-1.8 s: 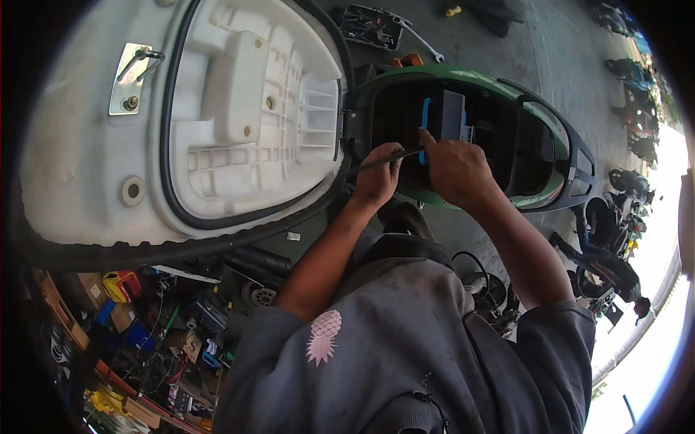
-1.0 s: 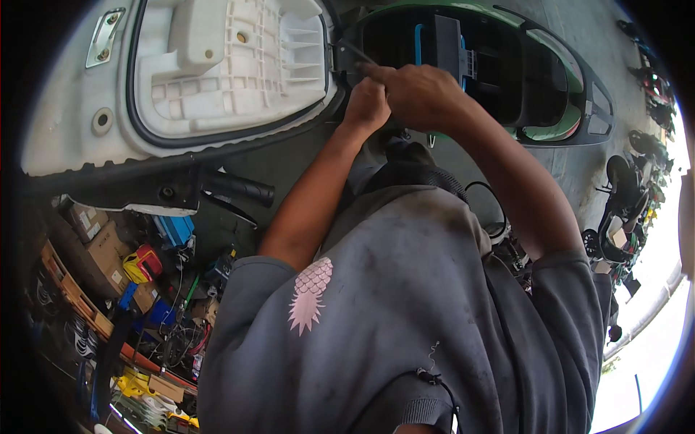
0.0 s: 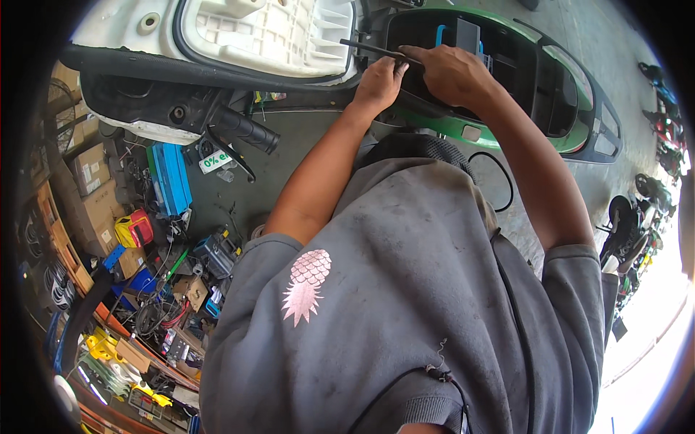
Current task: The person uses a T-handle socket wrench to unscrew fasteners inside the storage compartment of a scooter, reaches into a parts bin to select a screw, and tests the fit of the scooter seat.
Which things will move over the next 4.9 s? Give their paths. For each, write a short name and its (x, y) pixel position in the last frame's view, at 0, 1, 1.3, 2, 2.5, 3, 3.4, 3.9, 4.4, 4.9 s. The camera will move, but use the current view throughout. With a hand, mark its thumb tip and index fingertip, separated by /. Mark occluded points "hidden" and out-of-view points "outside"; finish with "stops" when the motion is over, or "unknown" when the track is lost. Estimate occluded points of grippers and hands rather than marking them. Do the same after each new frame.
black T-handle socket wrench: (393, 55) (394, 51) (428, 36) (556, 218) (517, 228) (504, 225) (512, 217) (522, 208) (532, 199) (516, 207)
black scooter seat with white underside: (223, 24) (223, 24) (223, 24) (210, 28) outside outside (240, 11) (240, 11) (240, 11) outside
left hand: (405, 66)/(398, 67) (370, 113)/(366, 96) (212, 87)/(218, 49) unknown
right hand: (436, 69)/(408, 47) (397, 56)/(405, 52) (442, 47)/(446, 43) (573, 225)/(571, 223) (525, 227)/(524, 229) (511, 226)/(508, 226) (485, 257)/(482, 255) (511, 250)/(508, 248) (525, 209)/(523, 207) (511, 216)/(508, 212)

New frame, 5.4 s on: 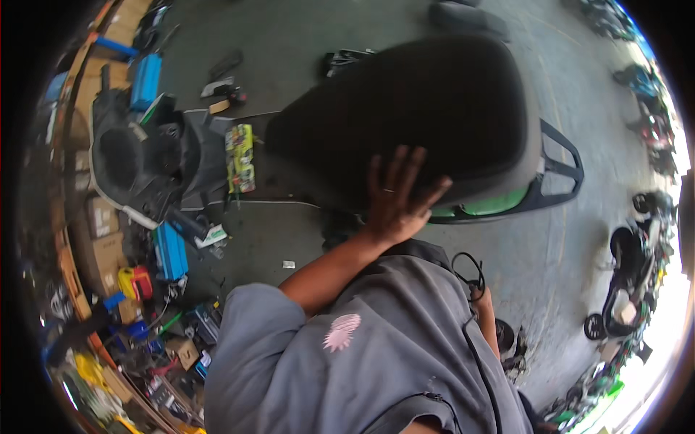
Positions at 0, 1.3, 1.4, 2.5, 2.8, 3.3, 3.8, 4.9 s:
black T-handle socket wrench: (477, 281) (170, 234) (170, 235) (105, 224) (106, 234) (115, 219) hidden (108, 228)
black scooter seat with white underside: (407, 122) (406, 141) (405, 143) (419, 156) (411, 160) (419, 159) (314, 63) (418, 148)
left hand: (427, 206)/(452, 178) (202, 213)/(199, 238) (196, 208)/(194, 235) (114, 217)/(118, 227) (112, 222)/(120, 237) (129, 210)/(125, 221) (119, 223)/(115, 216) (117, 223)/(119, 233)
right hand: (471, 286)/(472, 285) (544, 152)/(543, 153) (535, 150)/(536, 151) (544, 157)/(550, 149) (523, 155)/(535, 165) (524, 165)/(533, 172) (262, 58)/outside (518, 168)/(541, 171)

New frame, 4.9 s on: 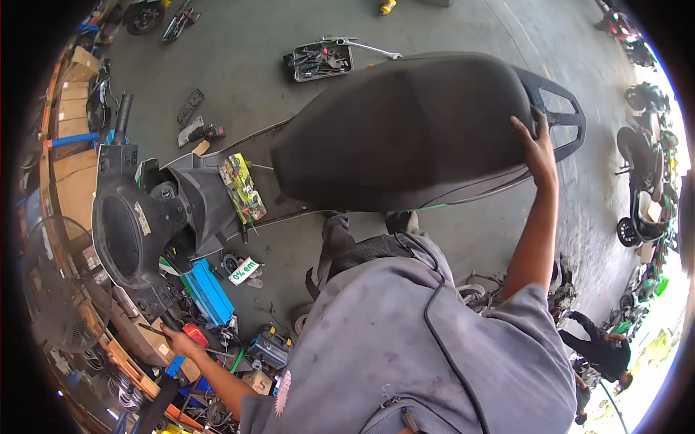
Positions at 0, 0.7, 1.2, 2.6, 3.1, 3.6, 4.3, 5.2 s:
black T-handle socket wrench: (155, 331) (165, 346) (167, 337) hidden (186, 379) (253, 268) (410, 228) (413, 239)
black scooter seat with white underside: (407, 132) (402, 146) (400, 143) (234, 86) (186, 203) stops
left hand: (161, 323)/(167, 329) (161, 335)/(168, 341) (169, 328)/(183, 332) (157, 321)/(172, 329) (177, 380)/(183, 365) (160, 307)/(168, 287) (223, 223)/(187, 229) (463, 157)/(452, 130)
right hand: (513, 120)/(535, 110) (492, 106)/(495, 109) (504, 114)/(525, 116) (425, 262)/(464, 152) (238, 373)/(195, 343) (265, 281)/(259, 266) (414, 232)/(416, 226) (418, 244)/(418, 238)

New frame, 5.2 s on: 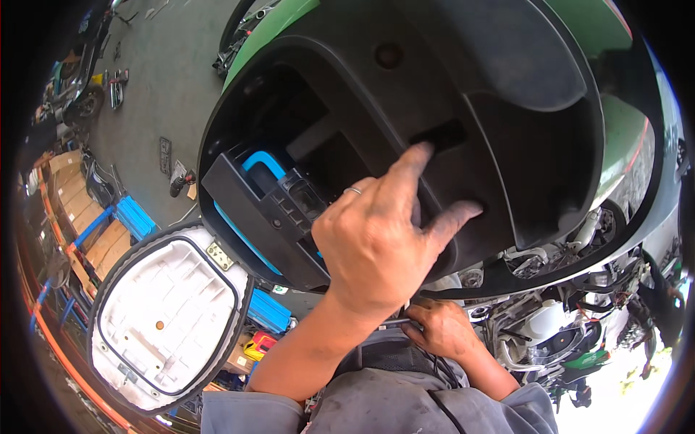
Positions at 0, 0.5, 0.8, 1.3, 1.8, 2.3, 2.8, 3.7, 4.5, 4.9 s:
black T-handle socket wrench: (400, 320) (393, 307) (389, 299) (382, 296) hidden hidden hidden hidden outside outside
left hand: (459, 208)/(417, 150) (453, 213)/(418, 156) (443, 201)/(405, 141) (474, 198)/(418, 142) (456, 211)/(418, 151) (462, 215)/(426, 155) (452, 215)/(430, 148) (294, 314)/(285, 289) (442, 274)/(427, 206) (492, 246)/(447, 138)
right hand: (408, 328)/(409, 315) (413, 316)/(417, 303) (398, 309)/(404, 297) (386, 306)/(391, 293) (386, 307)/(390, 289) (395, 307)/(398, 291) (394, 309)/(393, 291) unknown

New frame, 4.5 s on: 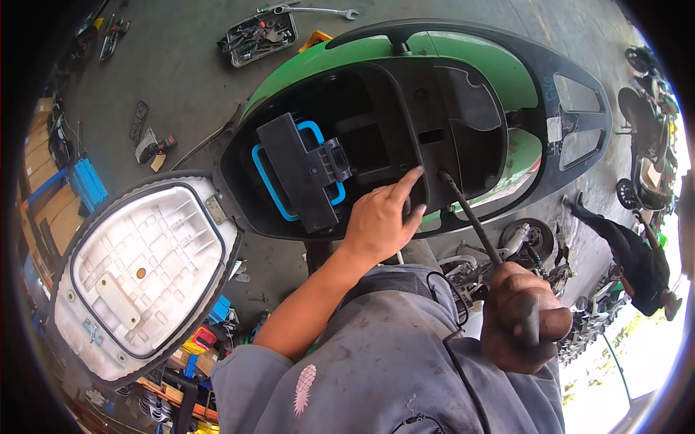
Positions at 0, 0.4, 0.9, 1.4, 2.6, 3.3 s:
black T-handle socket wrench: (482, 235) (488, 231) (487, 233) (494, 238) (537, 183) hidden
left hand: (422, 210)/(419, 170) (449, 200)/(429, 141) (438, 184)/(427, 165) (432, 177)/(428, 146) (570, 325)/(619, 325) (577, 276)/(638, 233)
right hand: (539, 345)/(513, 330) (559, 338)/(538, 321) (562, 357)/(523, 328) (546, 334)/(548, 318) (561, 234)/(555, 225) (535, 225)/(534, 203)

